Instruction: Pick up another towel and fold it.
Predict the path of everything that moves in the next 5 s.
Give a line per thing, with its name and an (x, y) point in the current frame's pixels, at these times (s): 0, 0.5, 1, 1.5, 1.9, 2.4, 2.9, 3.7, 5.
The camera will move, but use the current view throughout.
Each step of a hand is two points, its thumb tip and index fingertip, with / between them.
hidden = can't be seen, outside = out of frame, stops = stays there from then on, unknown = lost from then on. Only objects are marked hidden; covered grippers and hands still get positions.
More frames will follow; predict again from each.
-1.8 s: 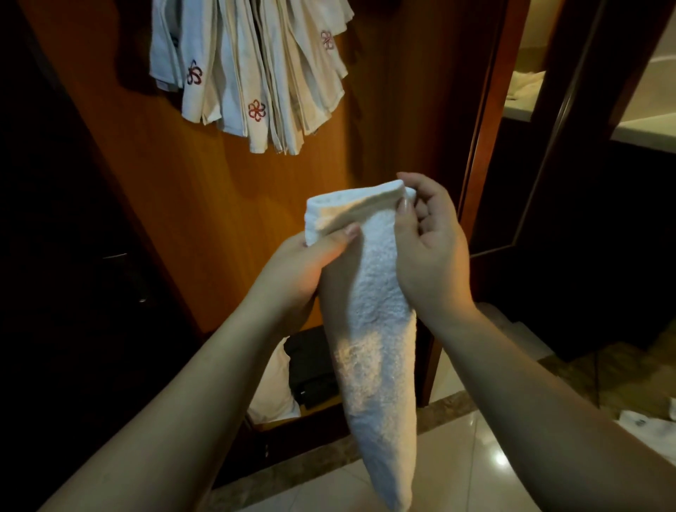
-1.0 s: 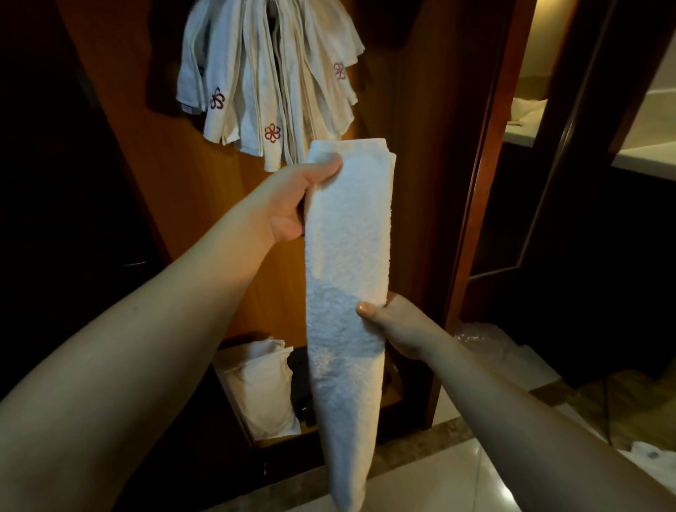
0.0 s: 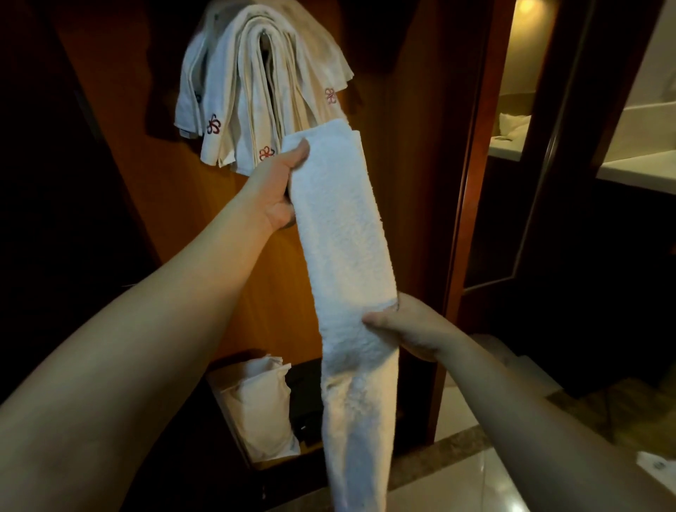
white towel with pink flower: (354, 322) (356, 345) (353, 330) (334, 287) (340, 200) (354, 174) (379, 158) (362, 212) (355, 243)
left hand: (315, 151)/(312, 157) (312, 168)/(307, 173) (293, 228)/(296, 235) (332, 309)/(335, 320) (326, 268)/(301, 233) (306, 244)/(314, 229) (319, 275)/(315, 268) (200, 212)/(207, 210) (221, 290)/(226, 300)
right hand: (357, 326)/(353, 303) (361, 364)/(347, 353) (367, 331)/(339, 311) (359, 236)/(341, 230) (336, 199)/(341, 199) (351, 171)/(365, 176) (376, 153)/(396, 149) (436, 186)/(444, 191) (417, 223)/(403, 227)

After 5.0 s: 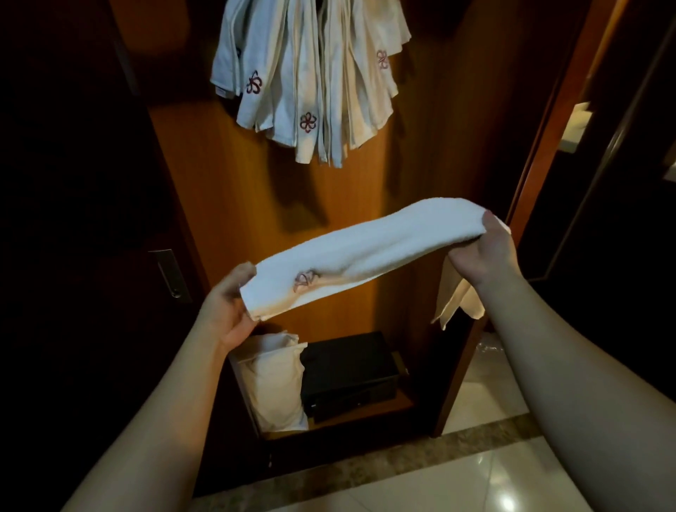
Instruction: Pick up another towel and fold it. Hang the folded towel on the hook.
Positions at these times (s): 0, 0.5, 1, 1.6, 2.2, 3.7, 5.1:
white towel with pink flower: (407, 230) (395, 189) (367, 129) (357, 70) outside outside hidden
left hand: (258, 269)/(260, 279) (330, 344)/(325, 328) (324, 203)/(373, 212) (299, 78)/(312, 77) outside (228, 77)/(245, 107) (553, 381)/(546, 372)
right hand: (477, 214)/(457, 217) (432, 187)/(411, 184) (385, 102)/(376, 118) (418, 19)/(408, 62) outside (385, 61)/(393, 82) (607, 432)/(620, 421)

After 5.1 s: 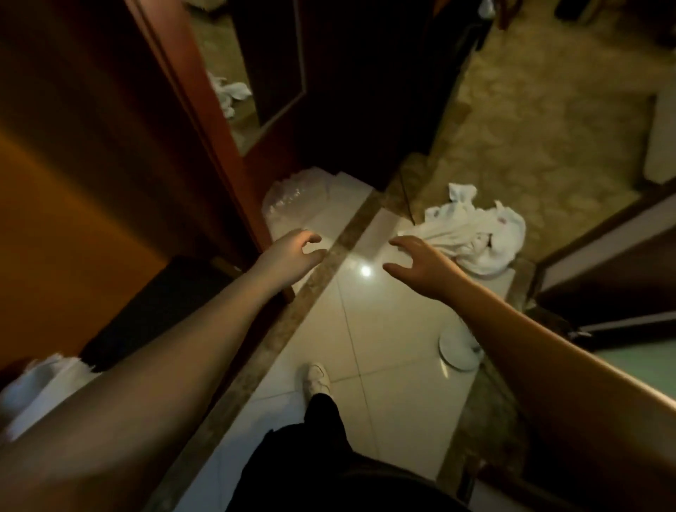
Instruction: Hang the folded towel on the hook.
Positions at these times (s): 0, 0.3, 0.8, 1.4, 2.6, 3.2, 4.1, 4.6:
white towel with pink flower: (456, 227) (456, 227) (456, 227) (456, 227) (452, 203) (474, 153) (444, 59) (404, 61)
left hand: (327, 248)/(320, 236) (370, 224)/(366, 220) (434, 201)/(428, 203) (427, 209)/(425, 212) (426, 192)/(429, 189) (494, 119)/(489, 121) outside outside
right hand: (384, 268)/(391, 243) (424, 268)/(435, 259) (467, 242)/(471, 247) (459, 226)/(460, 227) (430, 193)/(430, 195) (497, 114)/(494, 114) outside outside

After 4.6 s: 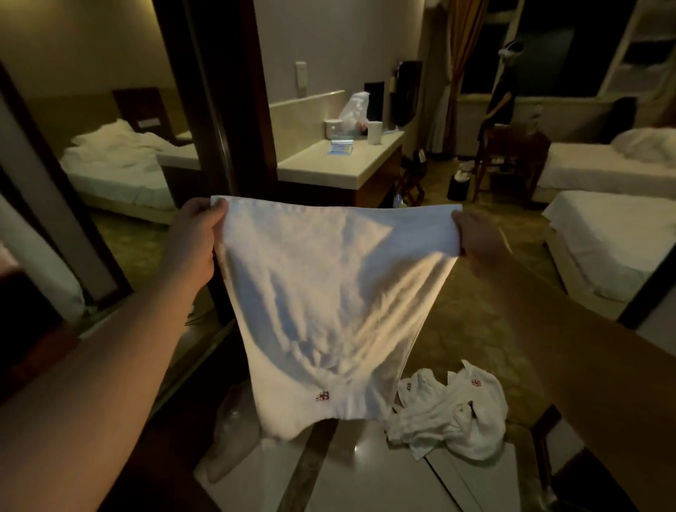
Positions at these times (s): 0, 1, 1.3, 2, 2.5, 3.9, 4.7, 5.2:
white towel with pink flower: (333, 311) outside hidden hidden hidden hidden hidden hidden
right hand: (454, 212)/(446, 213) outside unknown

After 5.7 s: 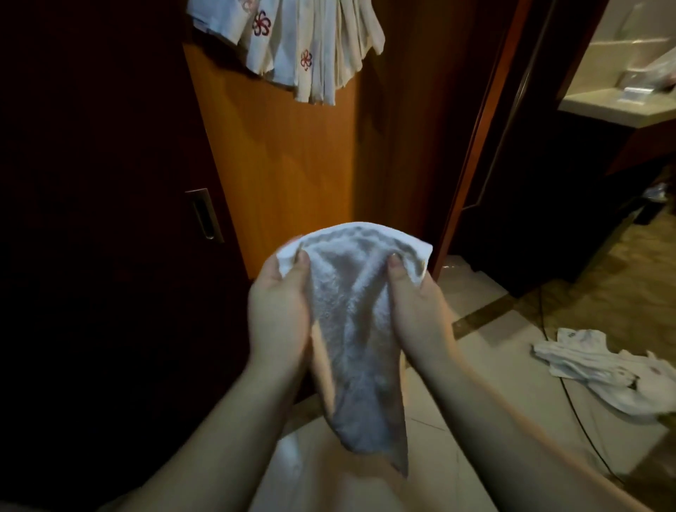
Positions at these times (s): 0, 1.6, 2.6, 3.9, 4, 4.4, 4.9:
white towel with pink flower: (357, 338) (371, 343) (358, 306) (370, 286) (366, 284) (368, 258) (381, 140)
left hand: (305, 253)/(314, 244) (318, 217)/(349, 238) (351, 189)/(352, 194) (352, 126)/(351, 131) (349, 131)/(349, 136) (344, 168)/(360, 194) (371, 190)/(355, 166)
right hand: (389, 249)/(372, 259) (371, 271)/(360, 254) (377, 275)/(350, 276) (382, 276)/(351, 280) (379, 280)/(347, 288) (402, 194)/(372, 200) (382, 101)/(371, 120)

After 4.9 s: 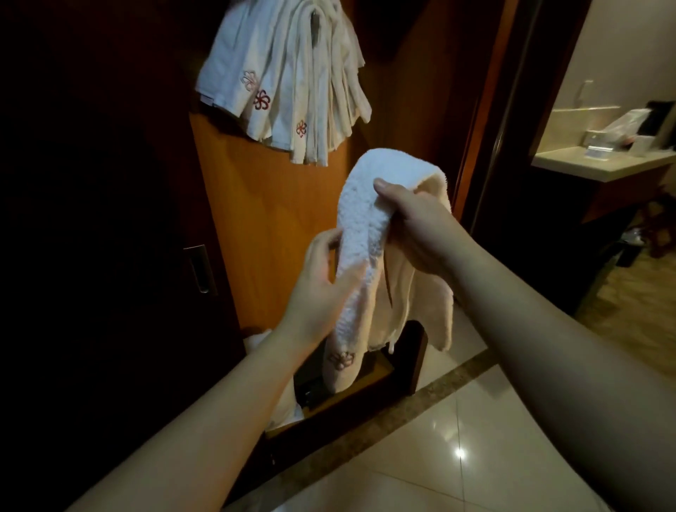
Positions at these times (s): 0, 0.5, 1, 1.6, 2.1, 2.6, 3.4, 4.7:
white towel with pink flower: (370, 211) (390, 178) (389, 206) (351, 228) (356, 264) (374, 260) (362, 173) (349, 20)
left hand: (362, 257)/(347, 231) (309, 274)/(320, 268) (270, 269)/(274, 266) (204, 268)/(202, 244) (210, 305)/(214, 301) (252, 352)/(241, 321) (303, 271)/(313, 268) (314, 16)/(335, 21)
right hand: (369, 179)/(361, 193) (406, 145)/(410, 157) (433, 183)/(441, 178) (417, 215)/(413, 200) (420, 246)/(413, 241) (436, 236)/(417, 230) (389, 151)/(376, 159) (375, 18)/(351, 41)

